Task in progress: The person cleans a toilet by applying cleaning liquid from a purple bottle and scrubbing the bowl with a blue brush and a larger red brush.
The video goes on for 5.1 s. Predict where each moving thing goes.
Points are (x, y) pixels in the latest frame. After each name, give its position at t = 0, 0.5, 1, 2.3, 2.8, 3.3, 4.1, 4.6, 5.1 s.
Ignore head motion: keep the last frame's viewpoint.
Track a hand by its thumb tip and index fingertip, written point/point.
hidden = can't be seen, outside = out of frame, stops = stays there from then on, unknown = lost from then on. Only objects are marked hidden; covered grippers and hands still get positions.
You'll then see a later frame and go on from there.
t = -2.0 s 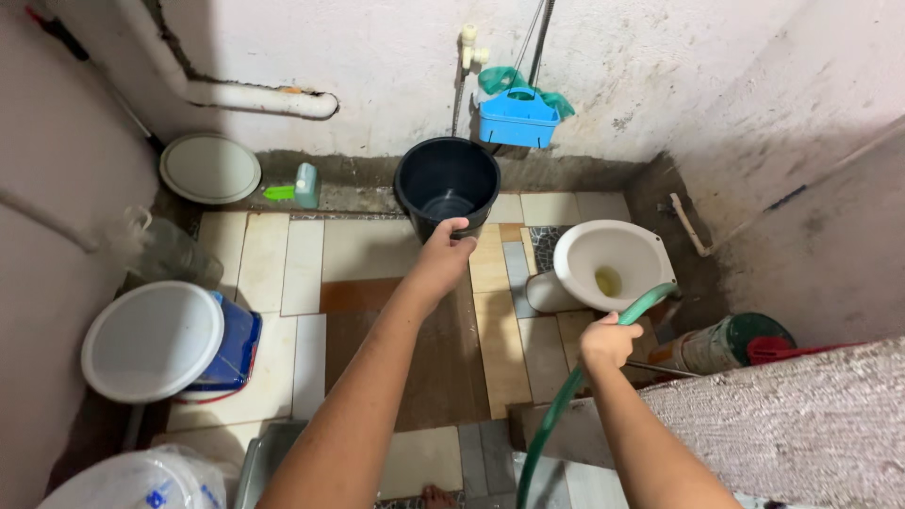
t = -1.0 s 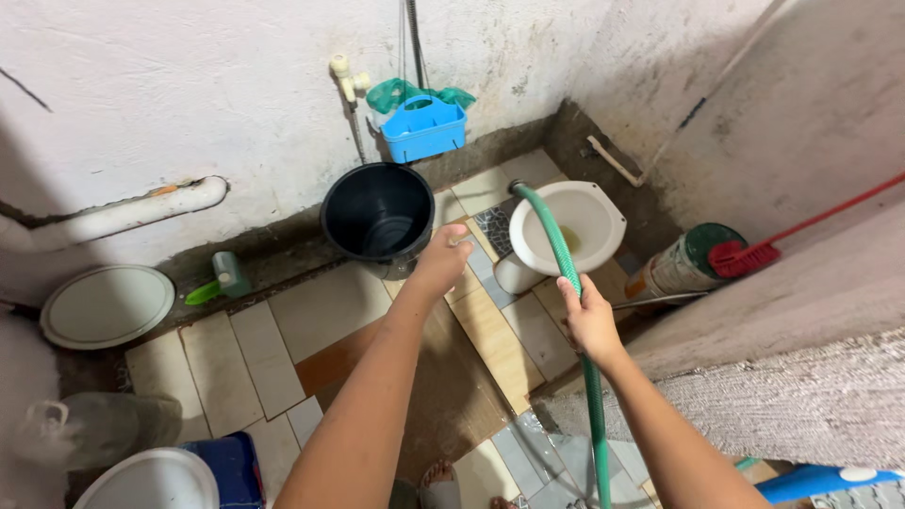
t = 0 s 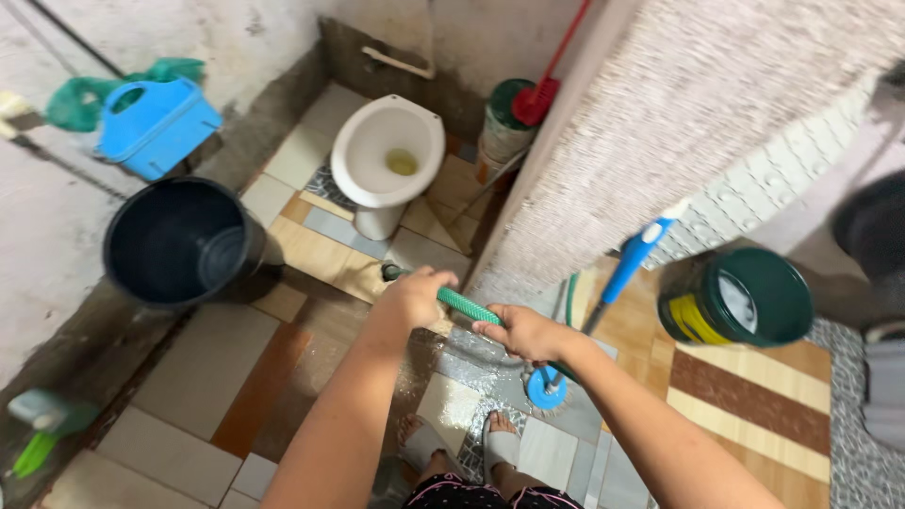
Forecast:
green garden hose: (478, 312) (635, 356) outside outside outside outside outside outside outside
left hand: (438, 310)/(451, 276) (571, 347)/(571, 326) outside outside outside outside outside outside outside
right hand: (481, 329)/(488, 335) (631, 368)/(630, 381) outside/(885, 426) (840, 248)/(828, 240) outside outside outside outside outside

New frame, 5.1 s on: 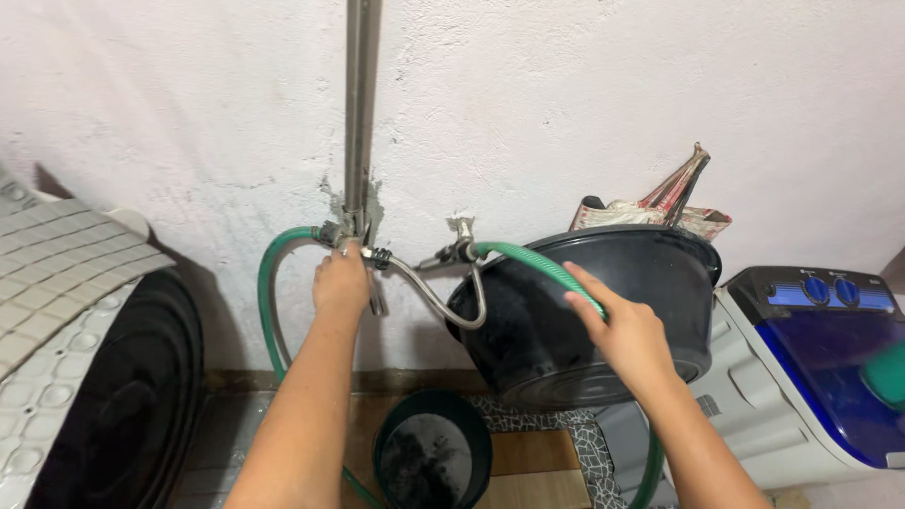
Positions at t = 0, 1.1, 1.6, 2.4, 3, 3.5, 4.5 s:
green garden hose: (580, 290) (437, 352) (513, 356) (543, 364) (500, 374) (510, 360) hidden
metal faucet knob: (348, 250) (351, 292) (351, 292) (351, 292) (351, 292) (351, 292) hidden
left hand: (368, 268)/(351, 252) (506, 432)/(493, 402) (492, 330)/(510, 345) (434, 346)/(423, 332) (401, 382)/(394, 368) (384, 411)/(374, 389) unknown
right hand: (568, 298)/(571, 264) (395, 344)/(399, 349) (540, 376)/(559, 348) (437, 347)/(427, 341) (419, 342)/(424, 331) (409, 430)/(395, 408) outside

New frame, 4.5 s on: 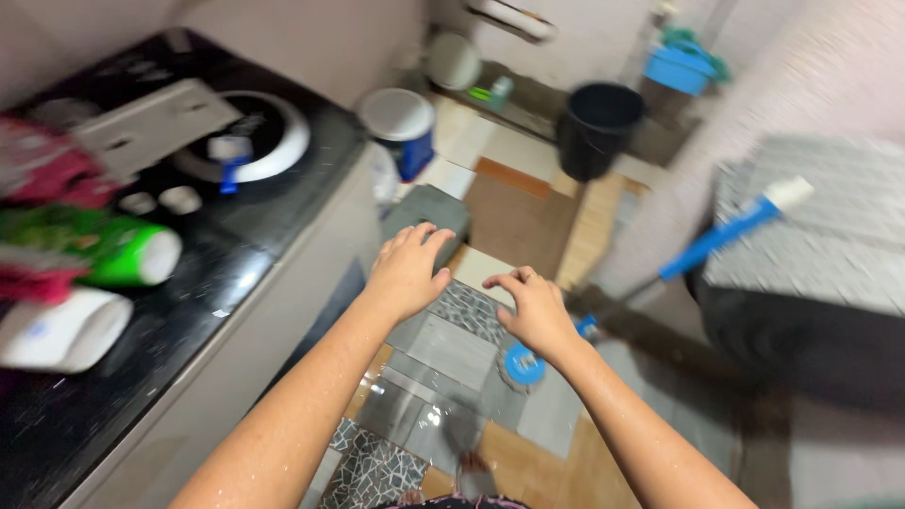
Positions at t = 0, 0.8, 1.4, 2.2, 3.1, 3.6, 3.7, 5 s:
purple cleaner bottle: hidden outside outside (335, 167) (372, 156) (406, 139) (413, 138) (586, 32)
orange bottle cap: hidden outside outside (332, 96) (366, 98) (388, 91) (400, 91) outside
small blue powder scoop: (229, 157) (229, 157) (229, 157) (229, 157) (237, 167) (263, 139) (287, 131) outside
left hand: (443, 276)/(447, 235) (31, 361)/outside (8, 308)/outside (241, 150)/(220, 133) (252, 192)/(225, 180) (275, 172)/(280, 166) (297, 161)/(305, 156) outside/(597, 6)
right hand: (502, 313)/(489, 287) (143, 294)/(116, 266) (80, 301)/(43, 263) (314, 187)/(317, 173) (350, 165)/(369, 148) (384, 149)/(403, 132) (394, 148)/(411, 132) (572, 47)/(582, 41)

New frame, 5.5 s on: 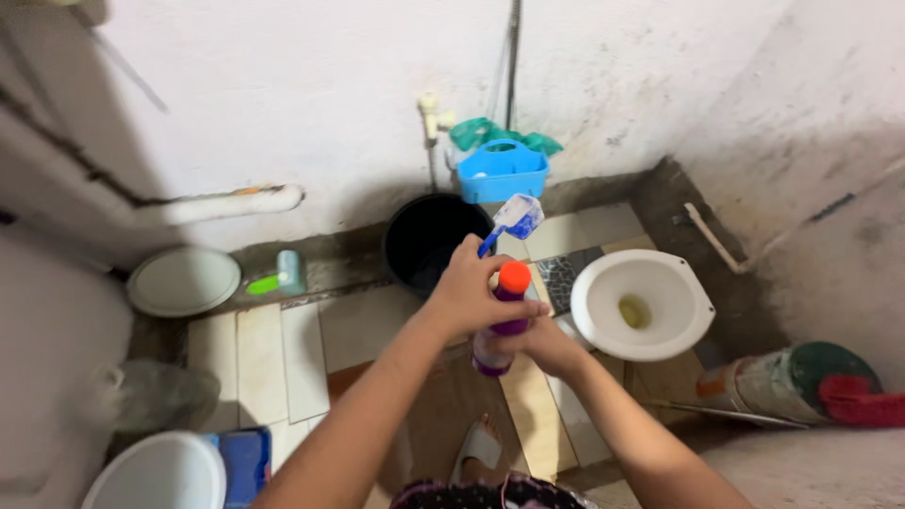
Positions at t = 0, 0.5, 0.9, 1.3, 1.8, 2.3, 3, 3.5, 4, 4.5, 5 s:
purple cleaner bottle: (501, 325) (547, 209) (575, 209) (639, 237) (677, 228) (686, 218) (698, 210) (729, 216) (698, 316) (737, 316) (749, 301)
orange bottle cap: (513, 277) (575, 175) (620, 224) (668, 247) (714, 238) (752, 221) (774, 204) hidden hidden hidden hidden
small blue powder scoop: (515, 221) (597, 122) (657, 185) (711, 215) (756, 209) (780, 211) (792, 210) (801, 193) (722, 187) (702, 185) (701, 181)
left hand: (534, 309)/(515, 277) (580, 202)/(578, 190) (607, 231)/(604, 218) (665, 255)/(674, 244) (712, 248)/(716, 237) (729, 235)/(728, 225) (737, 236)/(740, 227) (747, 228)/(742, 217) (699, 213)/(686, 205) (676, 203)/(681, 197) (665, 193)/(702, 195)
right hand: (488, 342)/(484, 301) (591, 215)/(560, 205) (638, 190)/(625, 182) (683, 231)/(668, 230) (741, 225)/(726, 264) (743, 211)/(752, 219) (759, 203)/(773, 193) (641, 252)/(688, 245) (675, 322)/(700, 333) (712, 325)/(773, 335) (742, 323)/(775, 319)

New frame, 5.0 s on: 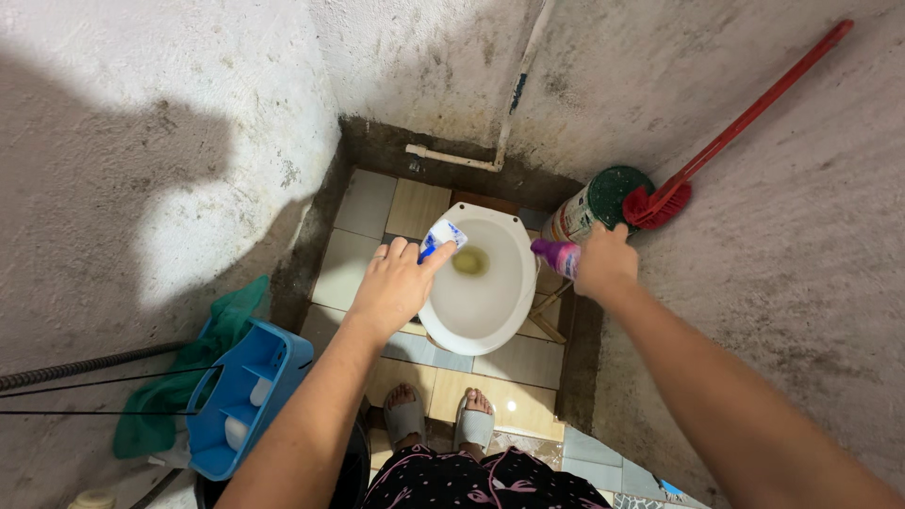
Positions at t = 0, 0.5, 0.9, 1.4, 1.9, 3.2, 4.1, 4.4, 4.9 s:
purple cleaner bottle: (568, 259) (543, 244) (544, 228) (545, 223) (550, 234) (557, 231) (617, 237) (608, 254) (632, 259)
orange bottle cap: hidden (580, 203) (579, 188) (572, 183) (573, 191) (618, 198) hidden hidden hidden
small blue powder scoop: (440, 240) (439, 237) (435, 233) (434, 231) (430, 223) (517, 173) (530, 216) (514, 218) (525, 240)
left hand: (423, 274)/(452, 245) (426, 268)/(444, 255) (425, 267)/(440, 263) (429, 265)/(446, 262) (427, 257)/(442, 251) (561, 265)/(543, 219) (519, 241)/(509, 230) (496, 235)/(487, 234) (513, 262)/(510, 265)
right hand: (585, 288)/(597, 254) (568, 268)/(575, 231) (566, 245)/(567, 223) (567, 236)/(567, 215) (572, 238)/(574, 219) (569, 260)/(587, 196) (583, 250)/(610, 227) (576, 269)/(599, 239) (603, 264)/(624, 243)

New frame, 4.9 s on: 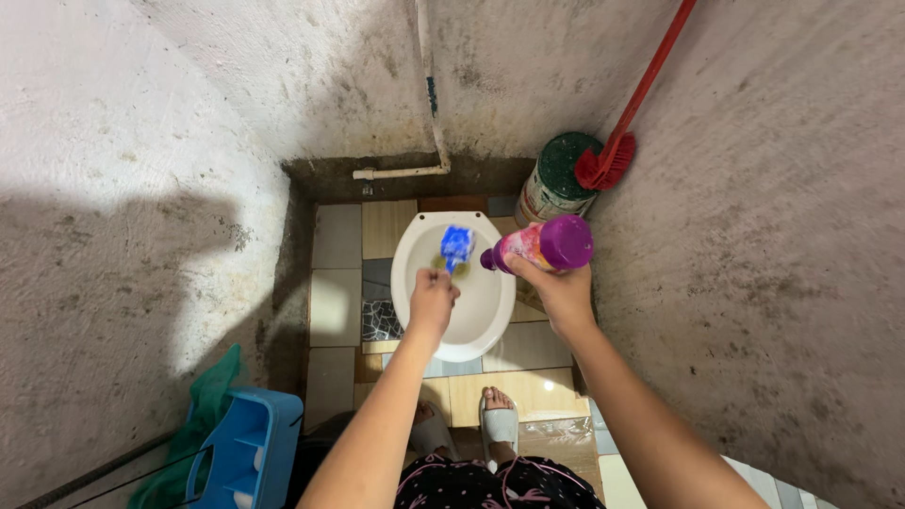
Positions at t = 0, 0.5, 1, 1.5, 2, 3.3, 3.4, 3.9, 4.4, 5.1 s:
purple cleaner bottle: (540, 247) (549, 259) (557, 261) (528, 205) (468, 197) (487, 248) (484, 246) (483, 250) (477, 230) (465, 255)
small blue powder scoop: (455, 247) (461, 230) (456, 259) (449, 303) (455, 303) (454, 267) (458, 276) (459, 273) (455, 263) (421, 293)
left hand: (447, 272)/(447, 275) (440, 251)/(440, 251) (442, 287)/(447, 288) (433, 322)/(432, 323) (426, 314)/(426, 315) (439, 282)/(442, 286) (440, 285)/(443, 287) (438, 281)/(440, 282) (436, 269)/(440, 272) (393, 301)/(395, 304)
right hand: (512, 259)/(532, 232) (521, 268)/(543, 241) (530, 268)/(551, 245) (496, 218)/(526, 185) (434, 219)/(453, 196) (453, 265)/(484, 221) (455, 265)/(484, 221) (455, 267)/(483, 224) (448, 251)/(476, 211) (437, 279)/(459, 245)

